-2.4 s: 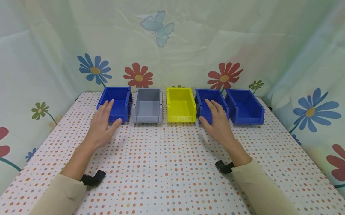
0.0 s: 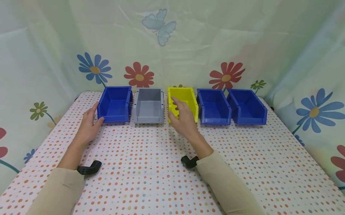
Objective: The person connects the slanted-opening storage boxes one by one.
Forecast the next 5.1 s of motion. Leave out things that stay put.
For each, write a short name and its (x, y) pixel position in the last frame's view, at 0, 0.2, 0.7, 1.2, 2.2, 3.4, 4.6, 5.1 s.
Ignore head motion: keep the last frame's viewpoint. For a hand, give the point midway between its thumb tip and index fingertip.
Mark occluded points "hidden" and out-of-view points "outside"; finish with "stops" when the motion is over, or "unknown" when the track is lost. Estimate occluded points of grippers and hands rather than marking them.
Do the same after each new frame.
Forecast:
gray plastic storage bin: (149, 106) (149, 106) (149, 106) (149, 106) (147, 106) (146, 98) (143, 96) (143, 97)
right hand: (177, 104) (173, 104) (167, 104) (164, 104) (167, 106) (166, 102) (164, 97) (163, 96)

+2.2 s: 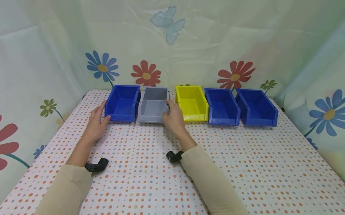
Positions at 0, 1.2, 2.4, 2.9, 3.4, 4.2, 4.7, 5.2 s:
gray plastic storage bin: (154, 105) (153, 97) stops
right hand: (173, 106) (173, 101) (171, 96) (170, 95) (157, 95) (142, 100) stops

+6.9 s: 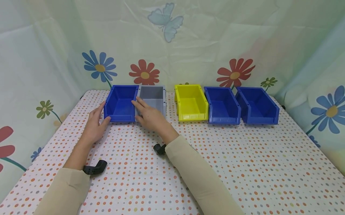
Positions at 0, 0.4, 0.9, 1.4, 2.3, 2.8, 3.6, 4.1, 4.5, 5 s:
right hand: (141, 109) (141, 109) (147, 106) (153, 103) (169, 103) (179, 101) (191, 100) (191, 102) (200, 101) (206, 102)

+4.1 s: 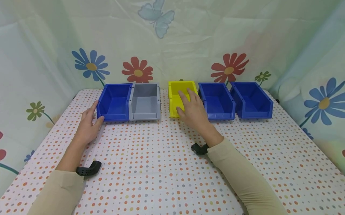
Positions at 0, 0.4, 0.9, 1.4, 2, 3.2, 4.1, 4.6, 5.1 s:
yellow plastic storage bin: (184, 99) (182, 99) (182, 99) (181, 97) (181, 93) (179, 90) (176, 92) stops
right hand: (186, 99) (194, 97) (201, 99) (200, 99) (200, 96) (199, 94) (197, 94) (197, 92) (194, 90)

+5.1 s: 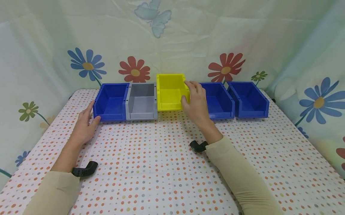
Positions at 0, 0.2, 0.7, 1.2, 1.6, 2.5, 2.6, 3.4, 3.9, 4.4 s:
right hand: (191, 89) (187, 90) (177, 91) (167, 92) (163, 96) (162, 98) (162, 98) (162, 100) stops

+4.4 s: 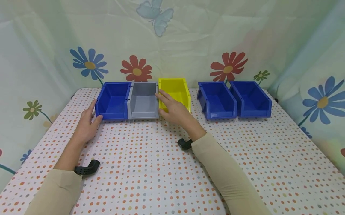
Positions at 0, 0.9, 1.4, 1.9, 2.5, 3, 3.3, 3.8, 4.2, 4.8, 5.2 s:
right hand: (164, 101) (164, 103) (164, 104) (165, 104) (168, 101) (174, 100) (179, 98) (191, 94) (202, 92) (215, 91) (220, 92)

